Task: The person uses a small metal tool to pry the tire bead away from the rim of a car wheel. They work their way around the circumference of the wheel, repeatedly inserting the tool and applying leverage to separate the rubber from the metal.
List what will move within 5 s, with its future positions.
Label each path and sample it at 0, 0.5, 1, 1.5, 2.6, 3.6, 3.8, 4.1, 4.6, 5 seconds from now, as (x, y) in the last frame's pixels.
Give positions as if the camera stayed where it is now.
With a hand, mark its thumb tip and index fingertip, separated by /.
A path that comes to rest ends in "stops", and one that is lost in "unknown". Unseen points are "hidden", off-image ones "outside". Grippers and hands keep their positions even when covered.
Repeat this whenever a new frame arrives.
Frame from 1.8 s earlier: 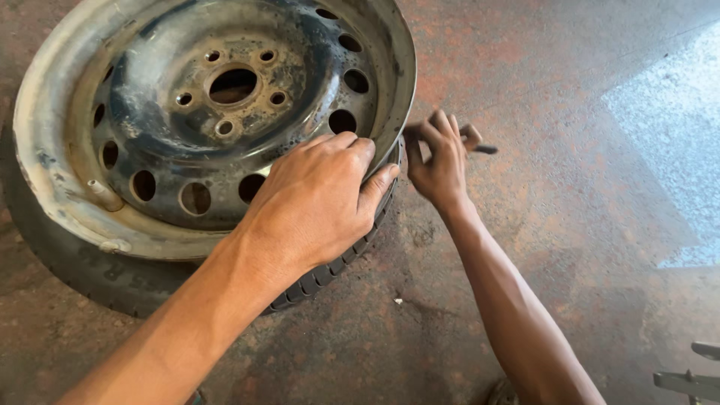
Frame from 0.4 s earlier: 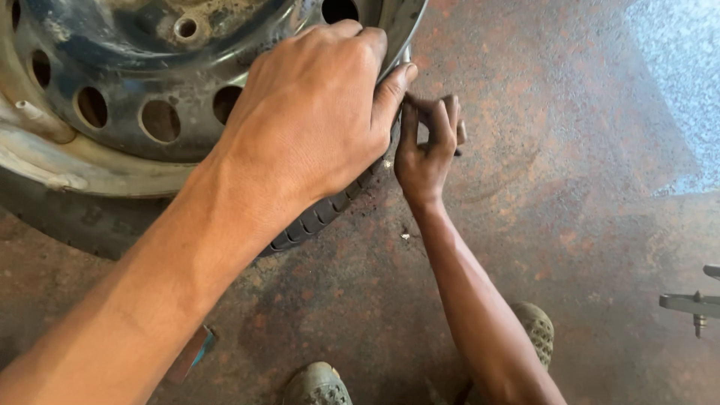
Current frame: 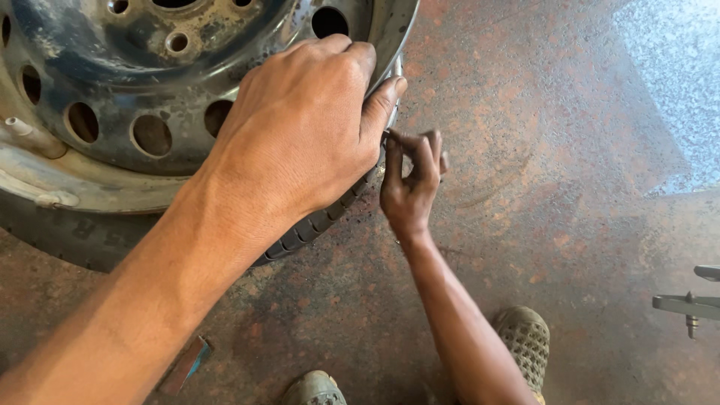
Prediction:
dark steel wheel rim: (180, 62) (174, 68) (175, 90) (173, 85) (192, 82) (204, 75) (202, 80) (210, 79) (206, 61) (198, 69)
thin dark metal tool: (414, 150) (464, 119) (456, 142) (434, 169) (449, 141) (473, 114) (463, 112) (445, 126) (427, 128) (437, 77)
left hand: (394, 87)/(363, 87) (393, 83)/(360, 86) (394, 83)/(358, 84) (393, 80)/(361, 92) (253, 170)/(186, 141) (339, 152)/(294, 119) (340, 154)/(297, 116) (338, 149)/(288, 125) (320, 145)/(265, 150) (318, 152)/(268, 149)
right hand: (390, 138)/(388, 136) (408, 107)/(404, 103) (405, 128)/(400, 123) (395, 144)/(394, 153) (400, 131)/(395, 122) (415, 116)/(412, 112) (423, 100)/(416, 96) (413, 113)/(410, 108) (414, 111)/(408, 109) (418, 70)/(410, 70)

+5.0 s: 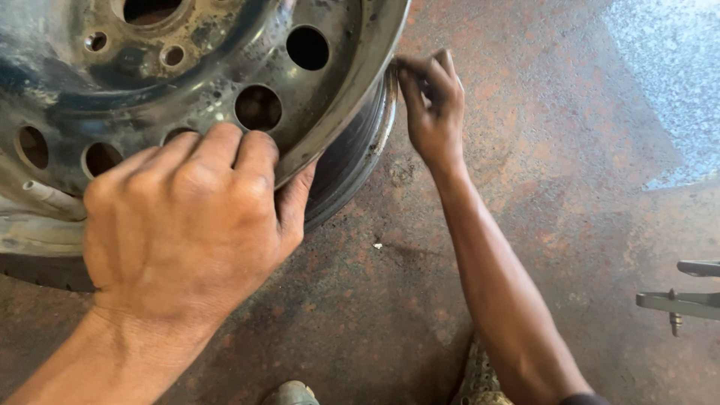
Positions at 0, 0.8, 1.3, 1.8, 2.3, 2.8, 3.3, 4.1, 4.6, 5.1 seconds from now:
dark steel wheel rim: (169, 90) (163, 88) (176, 83) (170, 76) (169, 69) (170, 71) (168, 77) (172, 68) (157, 80) (157, 87)
thin dark metal tool: (423, 83) (444, 58) (458, 41) (442, 72) (412, 105) (447, 85) (438, 76) (430, 60) (433, 123) (417, 150)
left hand: (302, 172)/(249, 171) (330, 137)/(290, 155) (330, 126)/(274, 140) (332, 132)/(273, 142) (319, 127)/(262, 120) (327, 124)/(270, 124) (322, 119)/(266, 129) (323, 128)/(266, 126) (322, 118)/(264, 122) (317, 114)/(268, 116)

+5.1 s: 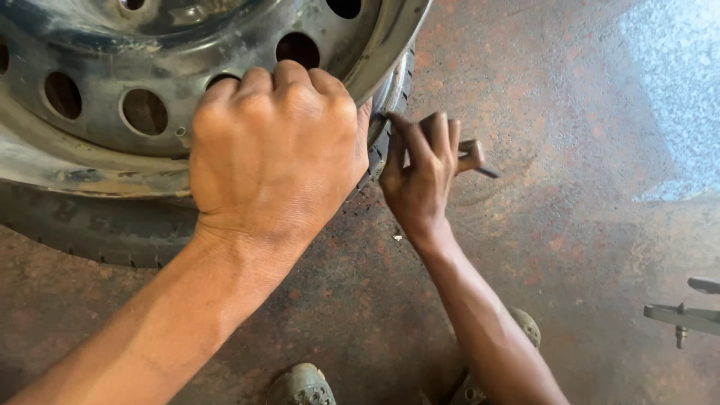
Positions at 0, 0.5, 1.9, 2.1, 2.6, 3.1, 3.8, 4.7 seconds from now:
dark steel wheel rim: (191, 51) (201, 56) (196, 83) (188, 80) (200, 74) (200, 62) (188, 57) (176, 70)
thin dark metal tool: (442, 146) (442, 115) (459, 150) (451, 139) (452, 118) (479, 91) (477, 138) (476, 108)
left hand: (352, 96)/(301, 94) (359, 106)/(300, 107) (313, 97)/(293, 123) (316, 94)/(297, 115) (336, 102)/(301, 111) (350, 111)/(299, 124) (332, 105)/(303, 77) (317, 134)/(233, 112)
right hand: (399, 115)/(393, 111) (408, 102)/(404, 95) (408, 119)/(399, 113) (398, 129)/(393, 123) (405, 108)/(400, 105) (421, 89)/(412, 80) (421, 107)/(423, 110) unknown

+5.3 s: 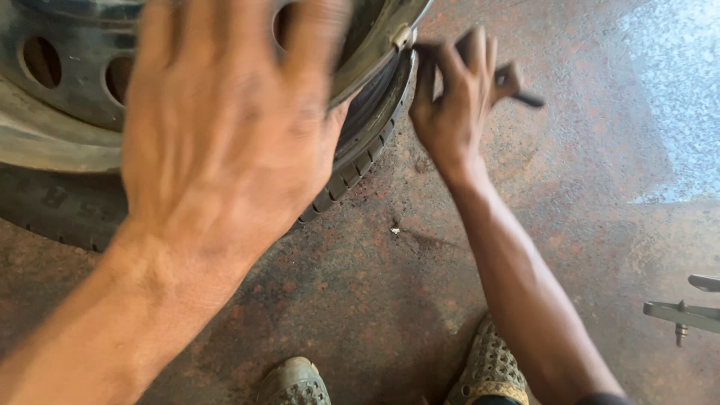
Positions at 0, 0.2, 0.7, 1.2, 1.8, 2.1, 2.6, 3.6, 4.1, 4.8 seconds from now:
dark steel wheel rim: (186, 45) (179, 41) (194, 38) (202, 31) (193, 24) (185, 38) (179, 49) (186, 17) (180, 28) (189, 10)
thin dark metal tool: (478, 75) (453, 123) (443, 122) (445, 84) (503, 36) (481, 76) (461, 117) (431, 108) (451, 84) (483, 46)
left hand: (336, 85)/outside (335, 75)/(345, 46) (337, 68)/(343, 48) (332, 73)/(340, 46) (339, 78)/(351, 42) (335, 82)/(348, 46) (338, 80)/(353, 44) (337, 79)/(355, 31) (216, 131)/(103, 60) (346, 89)/(311, 29)
right hand: (422, 67)/(417, 70) (409, 87)/(407, 97) (408, 90)/(403, 88) (416, 73)/(407, 74) (429, 33)/(424, 26) (426, 61)/(420, 57) (407, 101)/(400, 97) (418, 84)/(410, 82) unknown

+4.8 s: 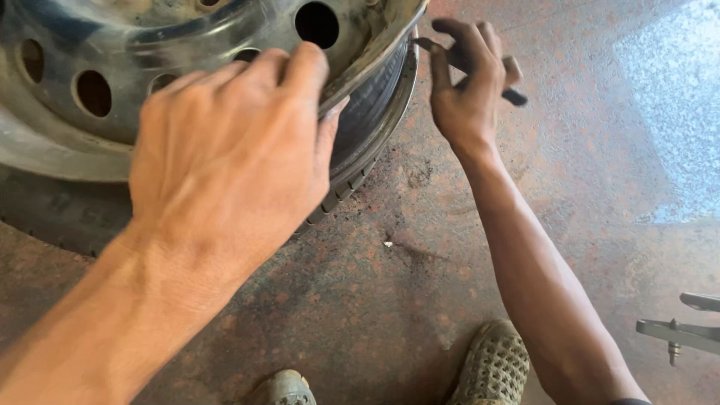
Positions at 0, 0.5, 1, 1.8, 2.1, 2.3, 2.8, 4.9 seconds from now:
dark steel wheel rim: (197, 45) (206, 49) (211, 59) (203, 47) (203, 51) (207, 53) (193, 75) (176, 49)
thin dark metal tool: (470, 70) (489, 76) (469, 115) (437, 117) (442, 105) (456, 98) (465, 129) hidden
left hand: (337, 112)/(306, 60) (347, 115)/(322, 99) (338, 119)/(329, 85) (338, 130)/(306, 121) (342, 132)/(319, 102) (341, 125)/(327, 92) (344, 127)/(324, 102) (300, 138)/(243, 107)
right hand: (435, 46)/(434, 27) (436, 62)/(431, 62) (421, 97)/(415, 91) (415, 110)/(411, 106) (417, 94)/(412, 90) (422, 86)/(416, 84) (419, 105)/(413, 101) outside

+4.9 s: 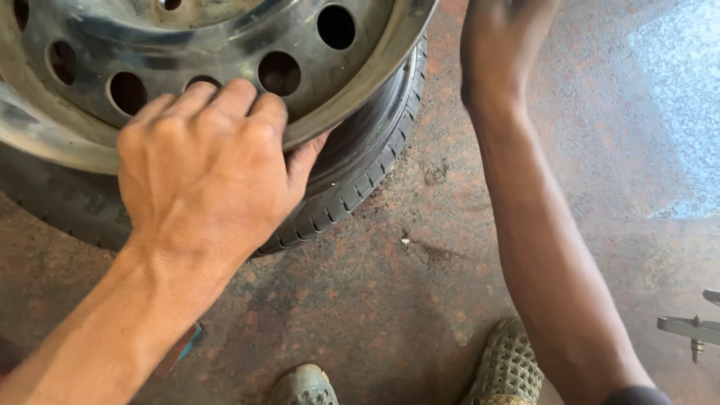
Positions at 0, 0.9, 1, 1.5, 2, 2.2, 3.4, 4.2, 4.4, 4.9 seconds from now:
dark steel wheel rim: (208, 51) (225, 44) (213, 32) (219, 46) (225, 42) (234, 36) (249, 20) (245, 70) (234, 84) (201, 38)
thin dark metal tool: hidden (463, 87) (441, 117) (478, 110) (432, 121) (432, 117) (433, 141) (458, 141) hidden hidden
left hand: (325, 139)/(272, 107) (342, 133)/(320, 92) (336, 134)/(297, 110) (351, 117)/(315, 99) (342, 118)/(309, 93) (346, 117)/(307, 87) (368, 93)/(302, 85) (282, 136)/(221, 109) (250, 147)/(183, 124) (385, 79)/(293, 118)
right hand: outside (429, 75)/(425, 72) (413, 101)/(410, 93) (420, 97)/(415, 96) (410, 112)/(406, 102) (410, 102)/(403, 97) (409, 121)/(406, 111) (428, 129)/(420, 133) unknown

